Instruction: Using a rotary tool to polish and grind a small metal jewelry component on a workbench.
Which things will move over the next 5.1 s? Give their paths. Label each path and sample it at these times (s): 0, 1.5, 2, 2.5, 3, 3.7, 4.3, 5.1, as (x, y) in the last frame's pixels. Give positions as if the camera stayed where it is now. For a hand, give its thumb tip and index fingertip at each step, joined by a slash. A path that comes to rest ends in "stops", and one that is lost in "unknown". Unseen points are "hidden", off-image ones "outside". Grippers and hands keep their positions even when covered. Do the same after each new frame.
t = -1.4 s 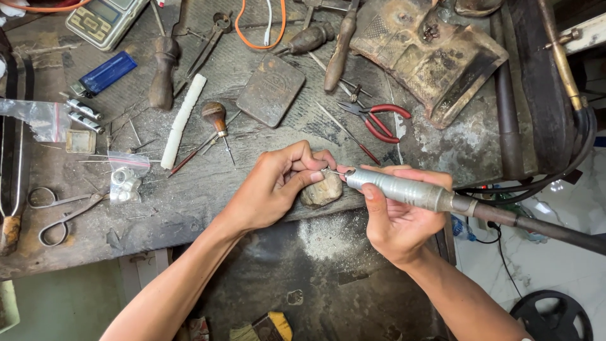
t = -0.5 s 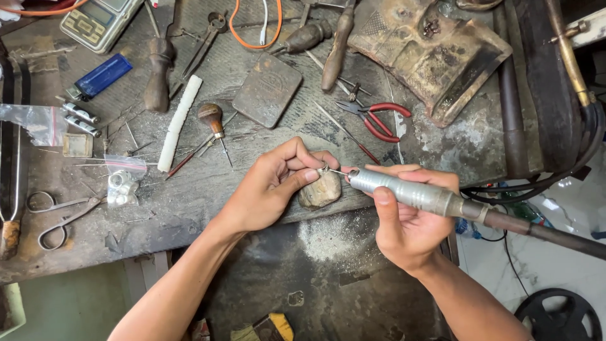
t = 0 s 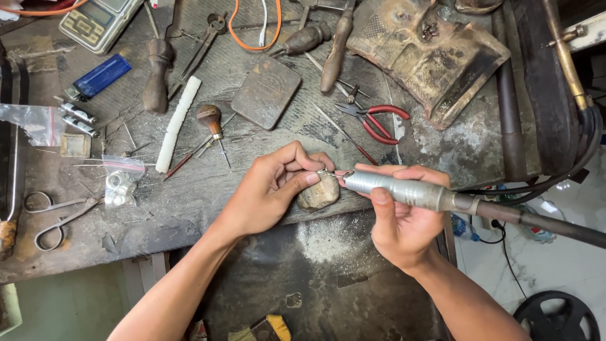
right hand: (375, 192)/(398, 178) (352, 190)/(365, 170) (362, 188)/(371, 172) (353, 193)/(368, 172) (352, 188)/(371, 169) (348, 189)/(367, 168) (355, 188)/(363, 173) (347, 189)/(365, 171)

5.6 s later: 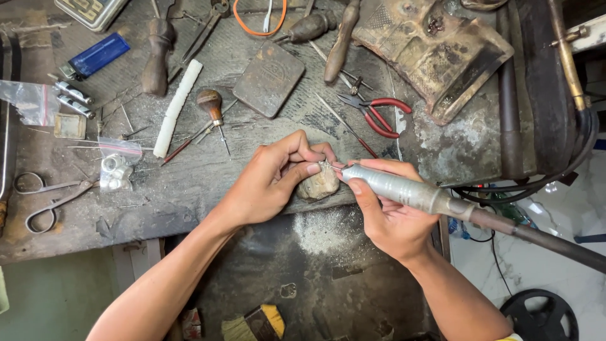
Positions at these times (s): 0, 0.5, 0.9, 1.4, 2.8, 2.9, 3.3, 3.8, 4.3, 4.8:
silver rotary tool handpiece: (403, 190) (413, 193) (416, 194) (415, 193) (254, 53) (244, 48) (299, 57) (436, 168) (415, 177) (410, 184)
small silver ring: (323, 164) (320, 160) (315, 151) (312, 147) (308, 159) (309, 159) (309, 160) (316, 161) (322, 165) (324, 164)
left hand: (320, 166)/(320, 166) (313, 162)/(320, 154) (312, 155)/(323, 140) (307, 143)/(319, 135) (309, 164)/(314, 153) (308, 164)/(313, 153) (309, 165)/(316, 155) (312, 166)/(322, 150) (317, 169)/(319, 169) (317, 167)/(312, 171)
right hand: (354, 182)/(366, 165) (359, 184)/(371, 165) (366, 187)/(374, 165) (368, 184)/(374, 163) (213, 73)/(216, 51) (204, 71)/(209, 50) (248, 56)/(254, 30) (411, 172)/(436, 147) (378, 177)/(394, 161) (373, 180)/(395, 167)

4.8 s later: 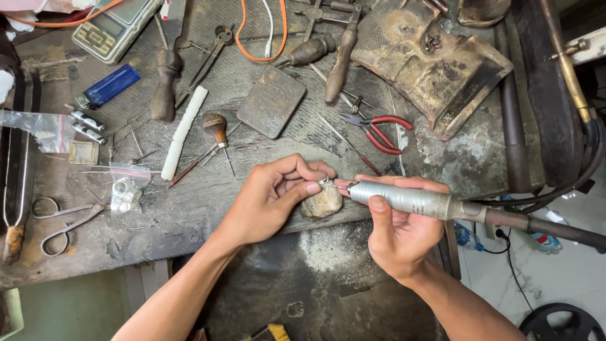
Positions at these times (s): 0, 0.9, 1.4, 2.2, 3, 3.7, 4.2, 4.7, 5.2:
right hand: (373, 197)/(396, 184) (370, 197)/(394, 182) (370, 198)/(394, 184) (367, 200)/(392, 187) (368, 198)/(394, 187) (368, 198)/(393, 186) (362, 196)/(384, 181) (356, 196)/(369, 181) (357, 196)/(370, 181)

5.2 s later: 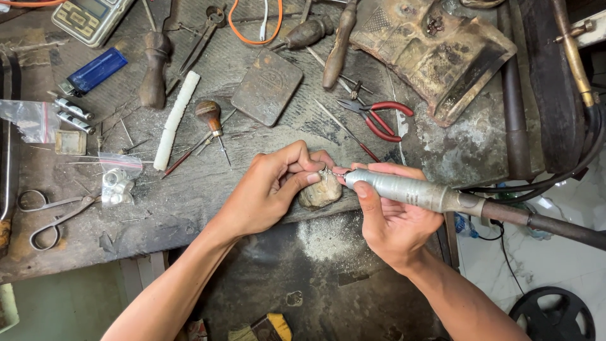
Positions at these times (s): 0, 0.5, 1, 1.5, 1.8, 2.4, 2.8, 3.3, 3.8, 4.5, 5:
right hand: (358, 185)/(370, 169) (357, 186)/(369, 169) (355, 185)/(368, 168) (353, 185)/(366, 168) (352, 188)/(366, 169) (359, 186)/(373, 172) (355, 184)/(370, 168) (345, 185)/(361, 166) (352, 187)/(366, 168) stops

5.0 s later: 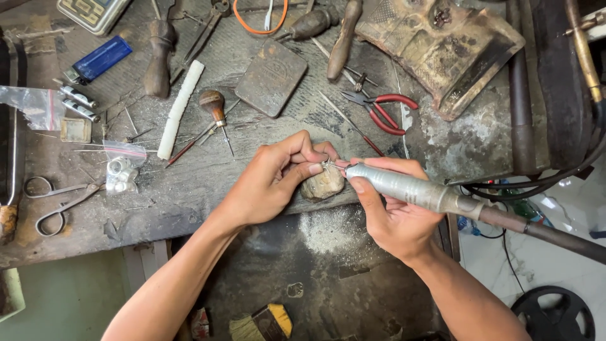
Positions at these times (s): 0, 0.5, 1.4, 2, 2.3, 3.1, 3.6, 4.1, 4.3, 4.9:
silver rotary tool handpiece: (409, 189) (413, 187) (409, 182) (408, 187) (407, 193) (404, 194) (403, 191) (414, 195) (436, 186) (416, 128)
small silver ring: (326, 164) (326, 163) (325, 164) (324, 165) (325, 164) (325, 165) (325, 165) (323, 163) (324, 162) (313, 151)
left hand: (320, 164)/(304, 168) (320, 163)/(306, 167) (319, 163)/(306, 167) (320, 163)/(305, 167) (319, 163)/(305, 167) (318, 163)/(304, 167) (318, 163)/(304, 167) (319, 162)/(309, 168) (319, 163)/(315, 165) (311, 155)/(310, 142)
right hand: (354, 182)/(368, 161) (359, 180)/(373, 162) (349, 180)/(362, 160) (347, 181)/(359, 159) (348, 188)/(358, 163) (345, 186)/(353, 161) (343, 185)/(353, 158) (358, 188)/(366, 166) (386, 180)/(397, 155) (373, 129)/(376, 107)

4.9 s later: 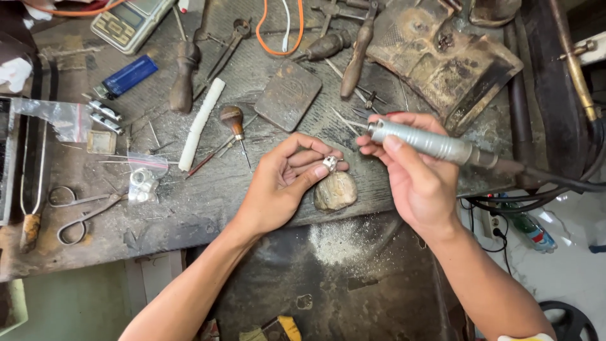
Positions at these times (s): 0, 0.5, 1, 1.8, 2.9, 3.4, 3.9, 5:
silver rotary tool handpiece: (428, 143) (427, 165) (420, 153) (275, 78) (470, 185) (432, 188) (429, 188) (421, 202)
small silver ring: (329, 164) (328, 156) (329, 159) (329, 163) (338, 173) (342, 175) stops
left hand: (328, 167)/(327, 156) (318, 155)/(328, 148) (321, 161)/(331, 151) (326, 171)/(330, 157) (333, 177)/(344, 166) (337, 177)/(341, 172) (336, 178)/(337, 178) (336, 177)/(325, 183)
right hand: (387, 144)/(390, 124) (386, 163)/(394, 143) (376, 150)/(382, 132) (228, 96)/(236, 82) (443, 184)/(476, 163) (393, 186)/(413, 173) (392, 185)/(413, 173) (366, 194)/(383, 175)

